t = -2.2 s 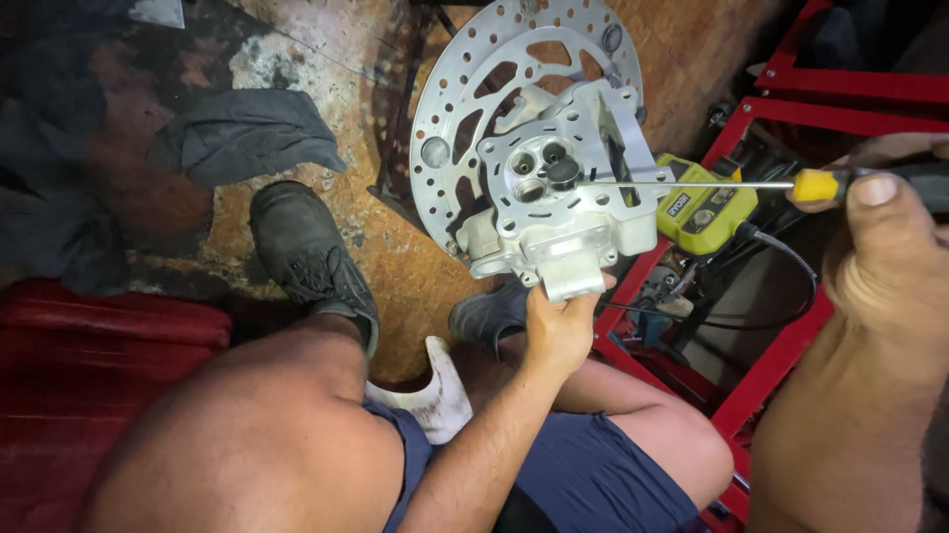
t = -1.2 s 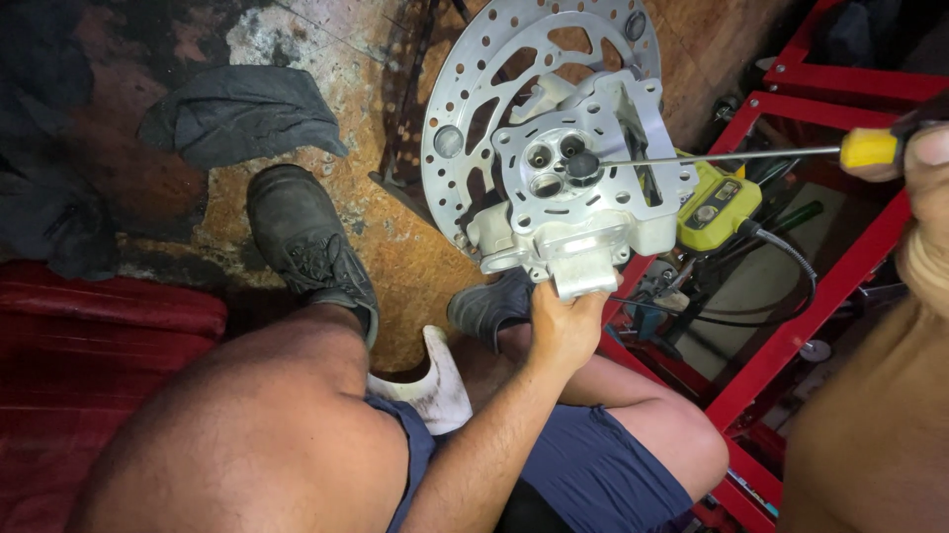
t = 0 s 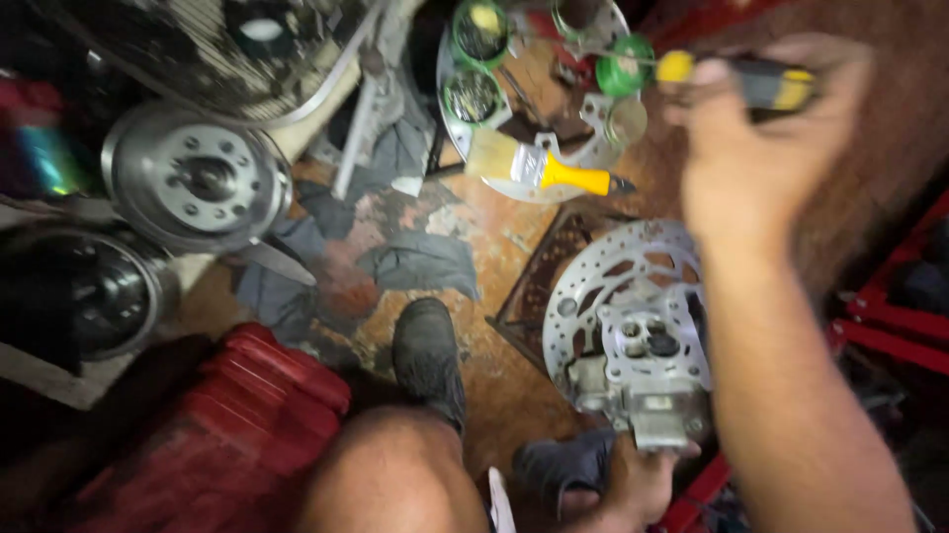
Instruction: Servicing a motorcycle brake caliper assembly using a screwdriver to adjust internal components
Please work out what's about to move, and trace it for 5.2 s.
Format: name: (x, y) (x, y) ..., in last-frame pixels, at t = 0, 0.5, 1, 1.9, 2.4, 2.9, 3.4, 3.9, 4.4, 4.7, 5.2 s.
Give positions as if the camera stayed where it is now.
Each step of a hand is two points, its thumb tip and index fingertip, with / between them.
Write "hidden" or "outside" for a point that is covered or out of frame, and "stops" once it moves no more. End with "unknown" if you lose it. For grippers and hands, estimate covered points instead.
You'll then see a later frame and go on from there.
yellow and black screwdriver: (682, 68) (610, 53) (632, 60) (867, 389) (865, 378) (885, 366) (877, 359) (880, 285) (621, 50) (619, 59) (705, 106)
aluminium cylinder head: (647, 367) (640, 367) (642, 363) (663, 357) (661, 356) (660, 357) (662, 357) (656, 366) (647, 368) (646, 372) (660, 371)
left hand: (678, 448)/(692, 449) (677, 446)/(685, 431) (675, 448)/(694, 443) (684, 443)/(700, 441) (690, 446)/(700, 441) (700, 447)/(697, 438) (689, 448)/(700, 444) (694, 446)/(685, 430) (684, 453)/(699, 451) (697, 453)/(703, 449) (679, 459)/(690, 441)
right hand: (718, 68)/(781, 64) (644, 44)/(692, 34) (684, 67)/(723, 55) (932, 394)/outside (922, 374)/(919, 361) outside (939, 347)/(932, 360) (916, 297)/(903, 285) (663, 47)/(722, 32) (654, 56)/(703, 45) (767, 113)/(814, 109)

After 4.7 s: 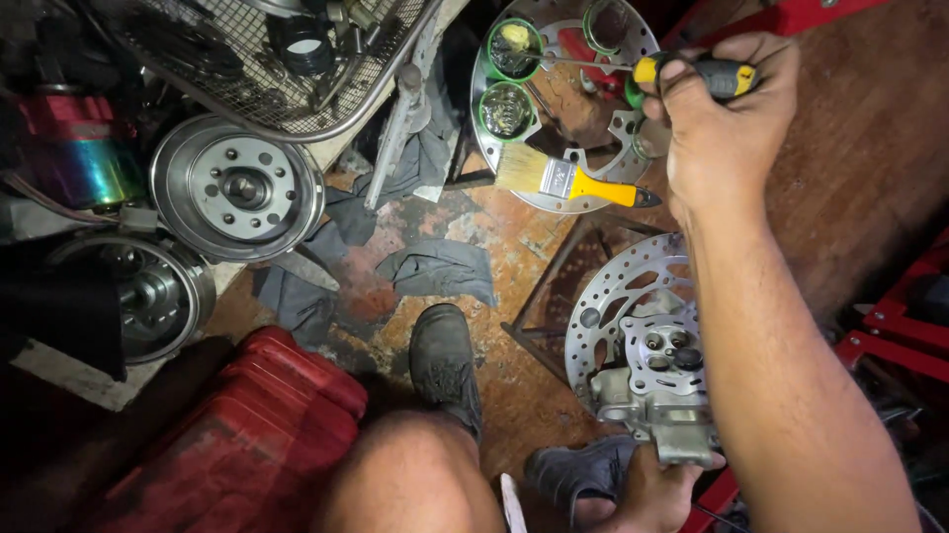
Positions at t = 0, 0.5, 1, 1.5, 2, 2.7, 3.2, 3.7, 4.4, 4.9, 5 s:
yellow and black screwdriver: (641, 70) (726, 117) outside (860, 440) (864, 430) (899, 401) (701, 127) (608, 136) stops
aluminium cylinder head: (661, 379) (674, 378) (680, 367) (682, 365) (679, 364) (683, 373) (664, 373) (674, 374) (667, 368) stops
left hand: (712, 460)/(717, 457) (693, 466)/(704, 448) (695, 456)/(713, 451) (692, 455)/(713, 452) (692, 455)/(714, 453) (698, 458)/(716, 455) (693, 456)/(709, 457) (687, 454)/(703, 452) (664, 426)/(658, 415) (644, 393)/(643, 398) (651, 400)/(653, 398)
right hand: (678, 68)/(728, 58) (790, 125)/(838, 122) outside (926, 459)/outside (923, 452)/outside outside (743, 149)/(808, 148) (837, 273)/(920, 242) (641, 485)/(641, 463) (661, 504)/(668, 500) (664, 504)/(665, 499)

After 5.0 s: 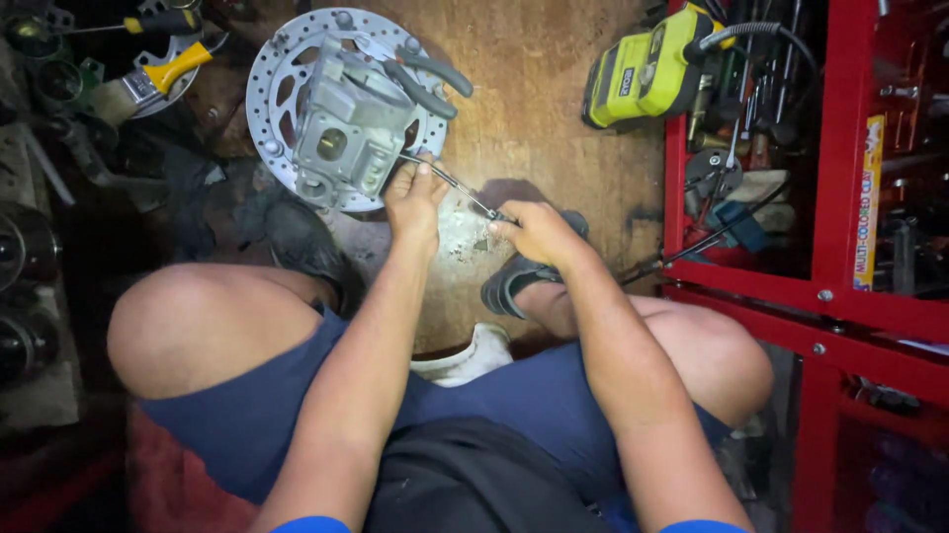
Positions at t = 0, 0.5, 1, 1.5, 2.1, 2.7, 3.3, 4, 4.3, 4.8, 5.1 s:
aluminium cylinder head: (353, 130) (353, 130) (353, 130) (353, 130) (353, 130) (353, 130) (353, 130) (353, 130) (363, 116) (383, 112) (380, 114)
rotary tool flex-shaft handpiece: (495, 216) (501, 215) (503, 215) (502, 223) (515, 231) (515, 224) (525, 230) stops
left hand: (426, 162)/(431, 160) (440, 162)/(440, 168) (437, 157)/(439, 166) (483, 192)/(478, 189) (519, 220)/(515, 208) (527, 217)/(523, 210) (534, 215)/(529, 208) (403, 226)/(393, 213) (319, 138)/(279, 105) (340, 136)/(306, 108) (334, 134)/(306, 109)
right hand: (490, 226)/(502, 223) (492, 226)/(493, 218) (491, 227)/(494, 219) (498, 232)/(506, 214) (542, 210)/(538, 185) (635, 91)/(662, 28) (517, 238)/(504, 197) (531, 253)/(529, 236) (532, 255)/(531, 236) (520, 253)/(521, 243) (529, 254)/(530, 247)

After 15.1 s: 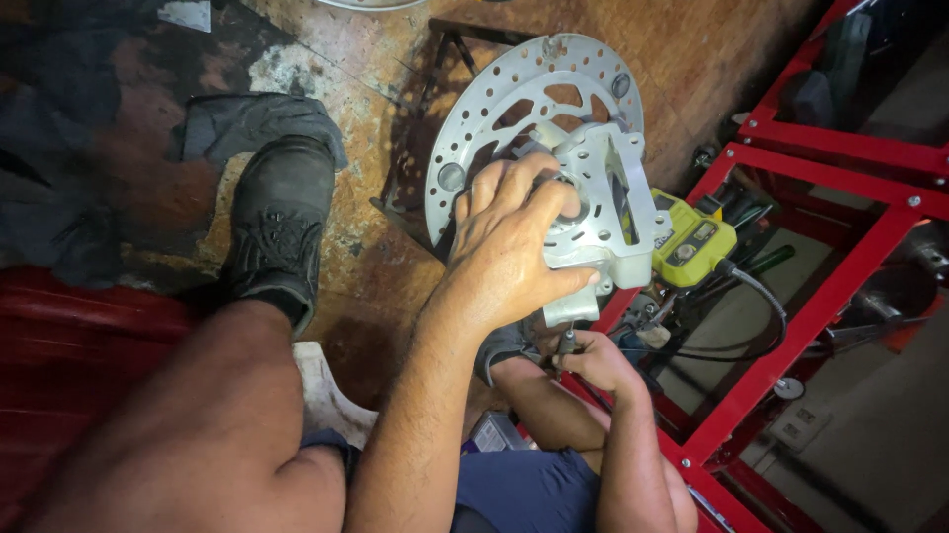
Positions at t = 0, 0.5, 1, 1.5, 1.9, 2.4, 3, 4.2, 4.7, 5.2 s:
aluminium cylinder head: (587, 219) (591, 217) (589, 218) (591, 217) (591, 217) (591, 217) (589, 218) (589, 219) (594, 223) (594, 238)
right hand: (548, 365)/(545, 350) (549, 363)/(546, 348) (549, 364)/(546, 349) (548, 365)/(544, 348) (550, 364)/(545, 346) (548, 364)/(545, 347) (548, 364)/(545, 349) (556, 362)/(545, 351) (557, 364)/(547, 353) (574, 375)/(561, 362)

